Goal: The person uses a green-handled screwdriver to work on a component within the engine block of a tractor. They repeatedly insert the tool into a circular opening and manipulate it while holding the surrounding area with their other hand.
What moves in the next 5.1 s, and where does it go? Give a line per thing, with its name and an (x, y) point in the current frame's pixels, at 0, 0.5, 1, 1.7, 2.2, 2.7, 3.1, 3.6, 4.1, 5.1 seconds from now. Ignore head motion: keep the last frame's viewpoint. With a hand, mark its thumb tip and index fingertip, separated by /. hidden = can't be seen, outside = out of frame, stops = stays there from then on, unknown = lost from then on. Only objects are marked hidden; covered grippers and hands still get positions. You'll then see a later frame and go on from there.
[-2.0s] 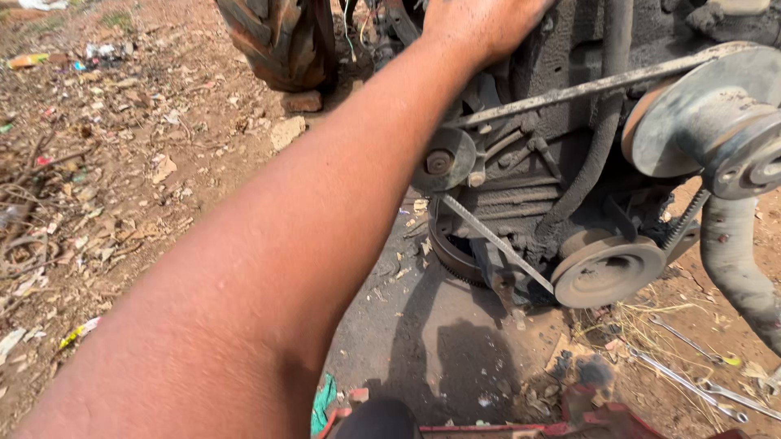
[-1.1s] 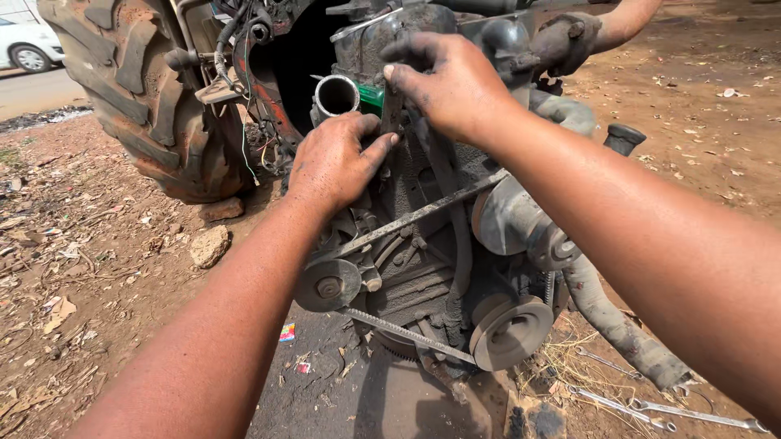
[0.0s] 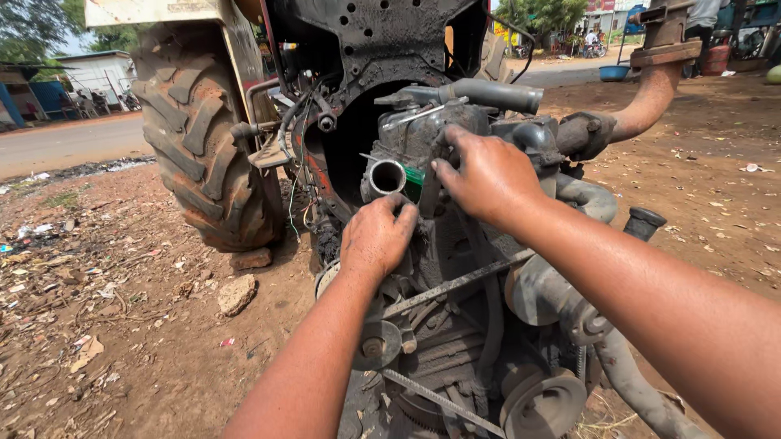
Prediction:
flat metal scraper blade: (431, 185) (429, 194) (427, 202) (442, 218) (442, 234) (439, 243) (433, 227) (414, 238) (410, 233) (411, 219)
left hand: (412, 210)/(405, 210) (421, 221)/(409, 208) (420, 226)/(411, 213) (410, 217)/(407, 213) (408, 218)/(405, 216) (409, 216)/(404, 211) (401, 214)/(403, 211) (399, 212)/(398, 209) (390, 203)/(394, 205) (380, 206)/(391, 209)
right hand: (436, 167)/(449, 134) (437, 192)/(429, 149) (433, 194)/(429, 157) (448, 221)/(431, 192) (450, 231)/(430, 209) (448, 238)/(433, 217) (439, 231)/(430, 203) (426, 230)/(419, 199) (421, 247)/(414, 211) (420, 214)/(415, 188)

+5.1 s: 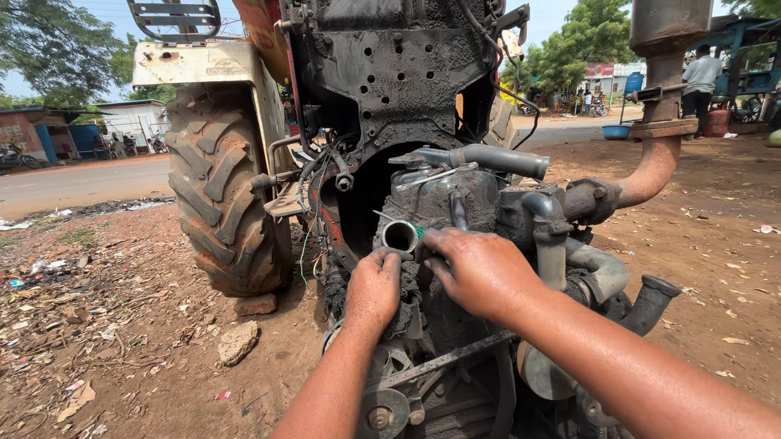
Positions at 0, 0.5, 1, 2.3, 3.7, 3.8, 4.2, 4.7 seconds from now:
flat metal scraper blade: (423, 271) (434, 268) (444, 258) (460, 278) (446, 279) (443, 283) (449, 307) (452, 301)
left hand: (393, 255)/(402, 258) (389, 250)/(399, 251) (398, 252)/(397, 254) (408, 256)/(401, 255) stops
right hand: (433, 267)/(428, 240) (449, 269)/(447, 248) (461, 257)/(454, 242) (483, 276)/(483, 255) (469, 284)/(466, 265) (467, 284)/(464, 265) (468, 285)/(466, 262) (465, 295)/(460, 274)

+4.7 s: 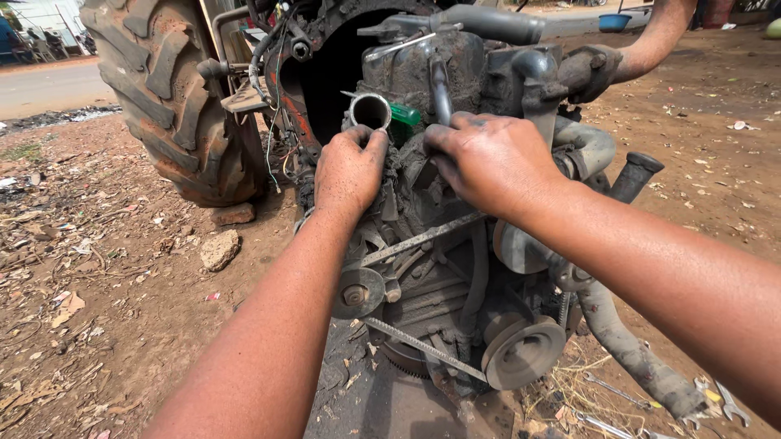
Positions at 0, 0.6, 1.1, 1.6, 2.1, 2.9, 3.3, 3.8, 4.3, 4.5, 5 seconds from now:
flat metal scraper blade: (427, 173) (456, 80) (498, 131) (475, 85) (460, 67) (468, 90) (459, 64) (468, 97) (476, 114) (485, 118) (477, 122)
left hand: (382, 131)/(372, 134) (381, 128)/(373, 134) (399, 121)/(385, 130) (404, 124)/(388, 131) (407, 124)/(391, 132) (407, 125)/(388, 135) (401, 124)/(388, 136) stops
right hand: (441, 166)/(436, 143) (466, 90)/(484, 59) (521, 114)/(527, 108) (493, 75)/(489, 52) (468, 66)/(460, 45) (486, 87)/(484, 81) (474, 51)/(475, 31) (475, 85)/(470, 64) (500, 133)/(484, 108) (518, 142)/(500, 114) (489, 106)/(479, 82)

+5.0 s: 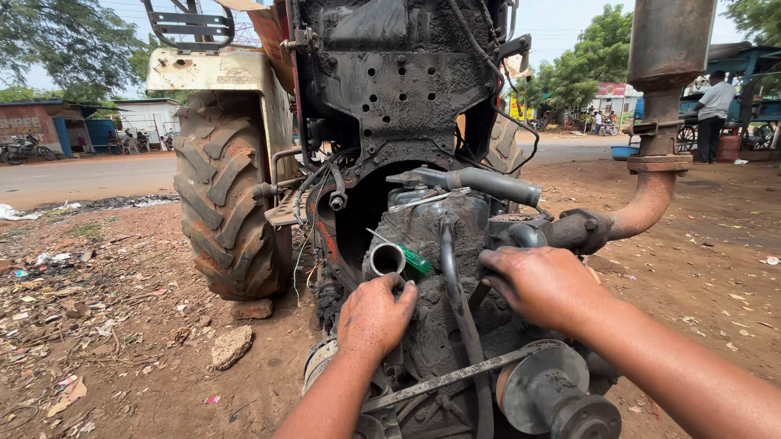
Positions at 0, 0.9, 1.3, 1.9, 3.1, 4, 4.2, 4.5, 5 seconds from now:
flat metal scraper blade: (481, 293) (477, 297) (488, 318) (501, 314) (485, 365) (403, 401) (494, 317) (486, 298) (503, 340)
right hand: (491, 282)/(483, 258) (488, 302)/(499, 277) (505, 310)/(500, 289) (520, 307)/(513, 293) (507, 344)/(497, 349) (432, 372)/(421, 374) (514, 337)/(499, 313) (527, 325)/(505, 297) (543, 346)/(522, 320)

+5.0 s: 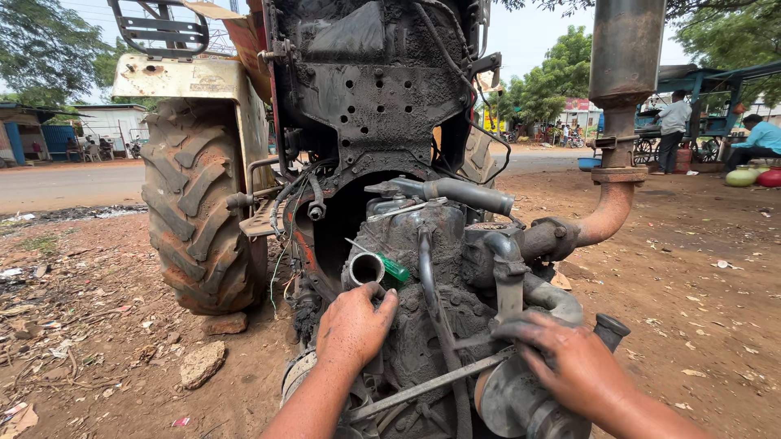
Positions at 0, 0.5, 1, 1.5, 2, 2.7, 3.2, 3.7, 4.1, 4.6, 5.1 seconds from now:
flat metal scraper blade: (480, 340) (501, 323) (465, 312) (472, 343) (462, 321) (466, 309) (457, 309) (459, 310) (461, 312) (459, 310) (462, 316)
left hand: (394, 293)/(379, 295) (394, 292)/(378, 293) (395, 293)/(379, 294) (396, 295)/(381, 296) (398, 300)/(385, 299) (405, 301)/(390, 299) stops
right hand: (517, 345)/(497, 320) (519, 337)/(505, 317) (479, 324)/(467, 316) (478, 343)/(468, 324) (473, 328)/(465, 313) (475, 328)/(489, 313) (455, 313)/(465, 280) (459, 318)/(464, 295) (463, 309)/(472, 285) (459, 306)/(470, 282) (462, 314)/(473, 290)

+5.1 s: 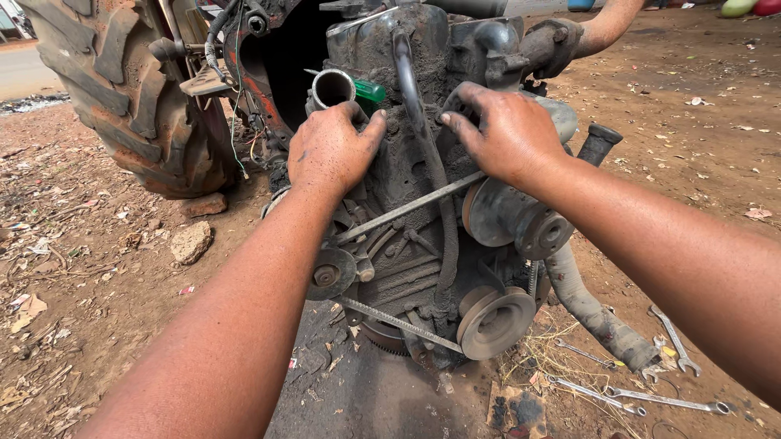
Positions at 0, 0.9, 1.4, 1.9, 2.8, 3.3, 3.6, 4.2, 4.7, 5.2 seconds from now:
flat metal scraper blade: (447, 134) (450, 150) (450, 152) (447, 133) (439, 148) (440, 137) (439, 142) (441, 147) (438, 157) (444, 147)
right hand: (447, 129)/(459, 103) (450, 147)/(460, 123) (449, 144)/(460, 116) (445, 140)/(459, 113) (441, 137)/(455, 115) (443, 143)/(458, 115) (438, 145)/(450, 116) (442, 149)/(459, 124) (448, 156)/(438, 136) (446, 149)/(447, 136)

